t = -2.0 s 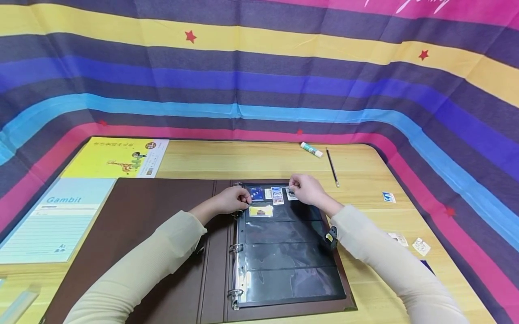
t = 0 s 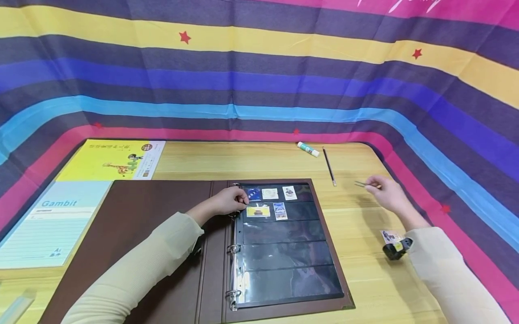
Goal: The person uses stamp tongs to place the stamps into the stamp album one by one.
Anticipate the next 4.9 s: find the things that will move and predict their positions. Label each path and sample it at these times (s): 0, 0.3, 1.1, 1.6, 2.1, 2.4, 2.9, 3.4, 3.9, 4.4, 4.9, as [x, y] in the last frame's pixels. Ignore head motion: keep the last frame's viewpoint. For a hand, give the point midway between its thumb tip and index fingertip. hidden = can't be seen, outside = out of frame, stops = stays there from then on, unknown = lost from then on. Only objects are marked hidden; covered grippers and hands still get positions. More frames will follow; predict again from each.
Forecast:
metal stamp tongs: [365, 184] [394, 193] [386, 197] [384, 199] [377, 194] [372, 194] [367, 190] [320, 186] [305, 191] [310, 199] [305, 198]
small blue stamp with white motif: [385, 195] [385, 195] [374, 196] [369, 198] [362, 200] [362, 200] [355, 197] [309, 194] [294, 197] [299, 205] [298, 207]
right hand: [368, 187] [395, 196] [389, 200] [389, 203] [381, 196] [376, 195] [372, 191] [324, 187] [308, 191] [314, 198] [307, 198]

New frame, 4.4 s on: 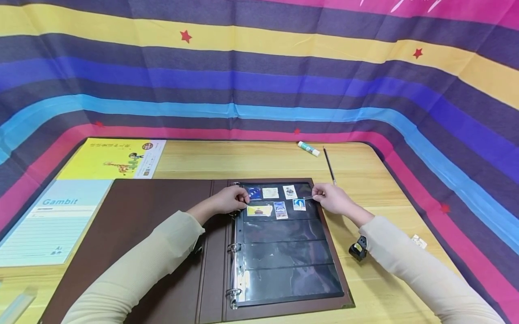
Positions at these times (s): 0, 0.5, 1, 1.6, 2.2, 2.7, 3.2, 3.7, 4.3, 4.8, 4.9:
metal stamp tongs: [311, 198] [305, 198] [305, 195] [338, 200] [391, 219] [407, 238] [381, 220] [380, 229] [366, 212] [359, 203] [359, 203]
large white stamp with figure illustration: [391, 236] [391, 236] [391, 236] [391, 236] [391, 236] [391, 236] [370, 220] [362, 221] [352, 213] stops
right hand: [314, 198] [307, 197] [310, 195] [342, 203] [394, 224] [408, 241] [387, 226] [386, 234] [370, 216] [363, 205] [362, 206]

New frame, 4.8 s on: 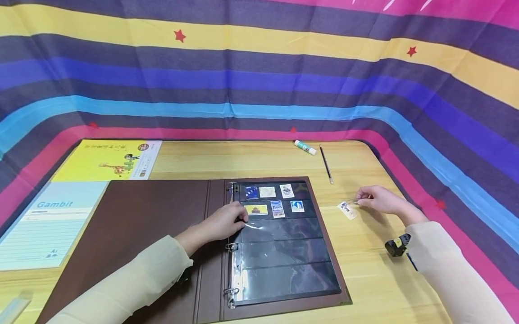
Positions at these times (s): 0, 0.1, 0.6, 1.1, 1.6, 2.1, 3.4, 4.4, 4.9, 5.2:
metal stamp tongs: [355, 201] [355, 201] [351, 212] [364, 210] [358, 208] [323, 196] [268, 209] [277, 207] [340, 207] [388, 214]
large white stamp with figure illustration: [348, 211] [348, 211] [345, 217] [344, 213] [343, 214] [306, 203] [259, 223] [256, 231] stops
right hand: [359, 203] [359, 203] [353, 217] [367, 214] [363, 212] [328, 198] [271, 208] [278, 210] [343, 210] [393, 220]

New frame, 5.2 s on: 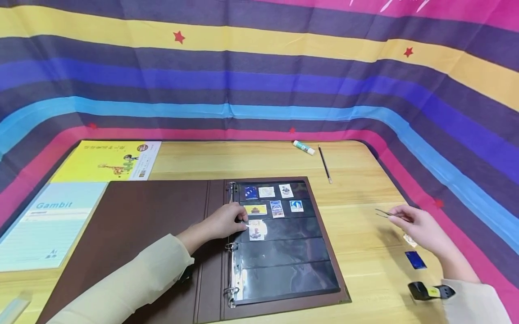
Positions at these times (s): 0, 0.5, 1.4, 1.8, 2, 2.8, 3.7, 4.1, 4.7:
metal stamp tongs: [387, 213] [423, 244] [389, 220] [378, 224] [373, 214] [366, 210] [364, 211] [338, 198] [286, 199]
cream illustrated stamp: [410, 240] [410, 240] [370, 218] [361, 219] [361, 219] [362, 220] [358, 221] [325, 207] [272, 208]
right hand: [392, 219] [428, 249] [392, 226] [382, 228] [378, 219] [369, 212] [368, 213] [342, 200] [288, 201]

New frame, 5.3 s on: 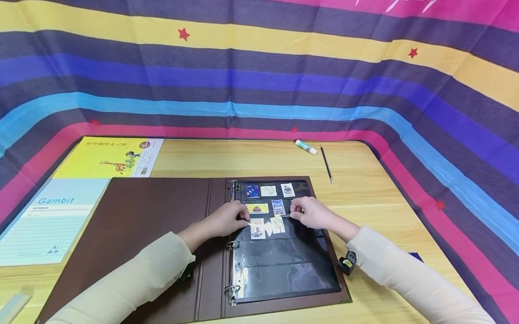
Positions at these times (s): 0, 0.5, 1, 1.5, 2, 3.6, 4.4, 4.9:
metal stamp tongs: [289, 214] [287, 214] [291, 210] [349, 208] [408, 237] [408, 238] [392, 230] [370, 210]
dark blue stamp: [416, 257] [416, 257] [416, 257] [416, 257] [416, 257] [390, 236] [382, 238] [356, 219]
right hand: [292, 217] [289, 216] [296, 211] [352, 213] [413, 241] [414, 241] [398, 233] [375, 213]

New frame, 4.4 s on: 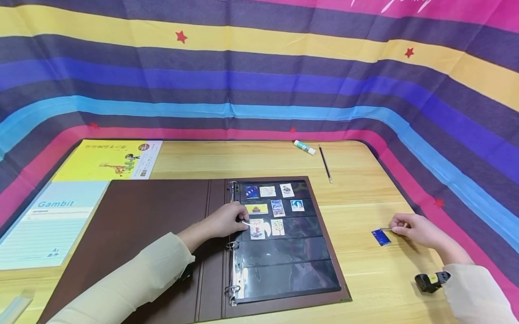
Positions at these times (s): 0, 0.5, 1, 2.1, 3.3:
metal stamp tongs: [391, 229] [369, 209] [311, 196] [301, 211] [337, 198]
dark blue stamp: [381, 237] [355, 218] [298, 204] [295, 223] [295, 227]
right hand: [397, 231] [374, 212] [316, 198] [303, 212] [340, 202]

